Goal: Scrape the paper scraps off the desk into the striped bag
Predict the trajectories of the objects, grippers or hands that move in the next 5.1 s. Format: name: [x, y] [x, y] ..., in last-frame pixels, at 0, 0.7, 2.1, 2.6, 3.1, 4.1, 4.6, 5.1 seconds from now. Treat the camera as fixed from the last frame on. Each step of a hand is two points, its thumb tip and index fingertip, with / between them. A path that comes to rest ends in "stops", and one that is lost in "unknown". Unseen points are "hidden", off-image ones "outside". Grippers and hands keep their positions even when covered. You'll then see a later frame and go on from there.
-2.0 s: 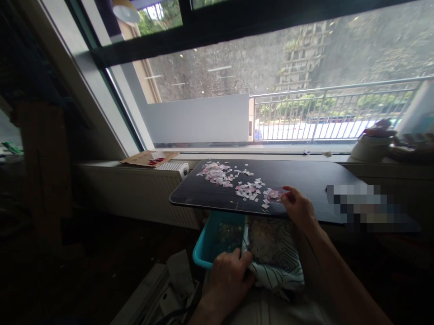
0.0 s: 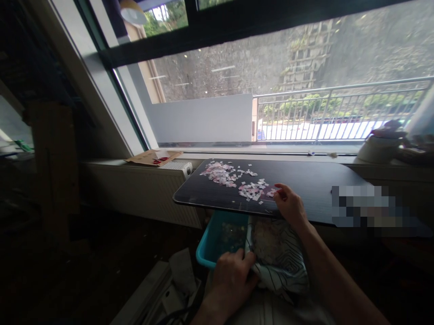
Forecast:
pink transparent protractor: [271, 190] [271, 193] [289, 188] [282, 192] [285, 189] [282, 200] [286, 202] [281, 196]
right hand: [274, 193]/[273, 186] [276, 195]/[273, 187] [294, 191]/[296, 183] [290, 193]/[290, 189] [291, 190]/[290, 188] [292, 199]/[292, 195] [294, 197]/[296, 194] [291, 196]/[291, 192]

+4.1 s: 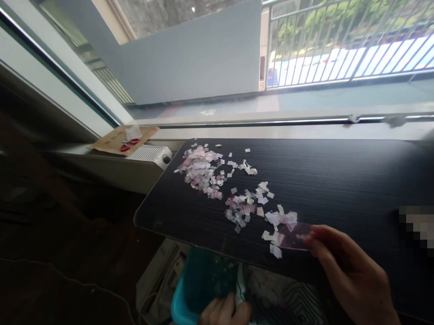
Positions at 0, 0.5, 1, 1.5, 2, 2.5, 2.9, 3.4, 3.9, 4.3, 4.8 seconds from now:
pink transparent protractor: [296, 237] [302, 242] [295, 231] [285, 235] [293, 245] [292, 256] [308, 217] [306, 228] [314, 229] [313, 229] [313, 224]
striped bag: hidden hidden hidden outside [285, 322] [285, 317] [283, 317] [280, 322] [277, 322] stops
teal plastic basket: hidden hidden hidden [216, 284] [212, 283] [213, 283] [210, 285] [205, 291] stops
right hand: [315, 243]/[315, 228] [321, 243]/[324, 231] [314, 239]/[314, 226] [302, 241]/[298, 227] [314, 246]/[306, 231] [310, 251]/[302, 237] [327, 230]/[324, 211] [328, 236]/[321, 218] [332, 238]/[326, 220] [334, 238]/[327, 219] [334, 233]/[329, 214]

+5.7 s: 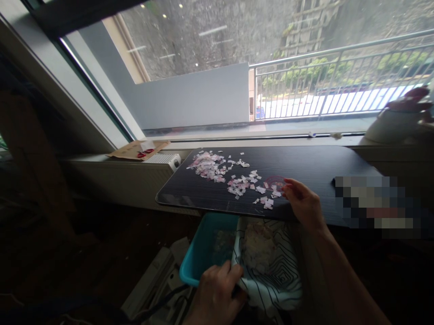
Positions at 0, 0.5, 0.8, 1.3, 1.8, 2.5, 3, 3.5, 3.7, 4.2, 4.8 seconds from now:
pink transparent protractor: [277, 188] [276, 189] [274, 189] [273, 187] [268, 190] [265, 191] [262, 199] [261, 203] [258, 206] [278, 199] [282, 197]
striped bag: [267, 263] [267, 262] [268, 262] [268, 262] [268, 262] [269, 263] [270, 265] [276, 269] [280, 271] [276, 267] [271, 263]
teal plastic basket: [211, 247] [211, 248] [211, 248] [211, 247] [211, 248] [213, 246] [213, 247] [220, 246] [224, 247] [218, 246] [214, 246]
left hand: [235, 290]/[240, 282] [235, 290]/[240, 282] [236, 291]/[240, 281] [235, 291]/[241, 282] [235, 291]/[240, 282] [236, 290]/[240, 282] [238, 292]/[242, 282] [248, 296]/[247, 285] [253, 298]/[252, 286] [246, 290]/[247, 280] [238, 288]/[242, 280]
right hand: [285, 188]/[284, 181] [285, 189]/[283, 181] [283, 189]/[282, 181] [282, 189]/[281, 181] [278, 193]/[277, 185] [274, 194]/[272, 187] [272, 203]/[268, 194] [271, 210]/[267, 202] [270, 213]/[266, 204] [285, 206]/[284, 196] [294, 203]/[293, 194]

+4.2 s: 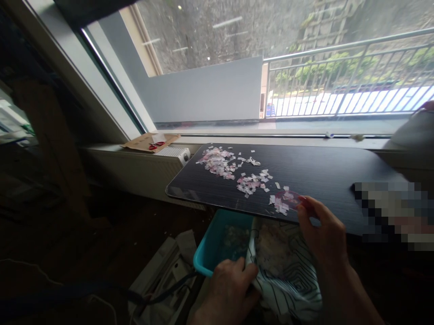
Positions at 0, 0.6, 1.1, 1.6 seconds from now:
pink transparent protractor: [291, 200] [295, 198] [300, 192] [298, 185]
left hand: [251, 289]/[252, 279] [243, 285]/[248, 279] stops
right hand: [299, 208]/[298, 198] [308, 206]/[308, 196] [312, 198]/[310, 189] [309, 190]/[306, 181]

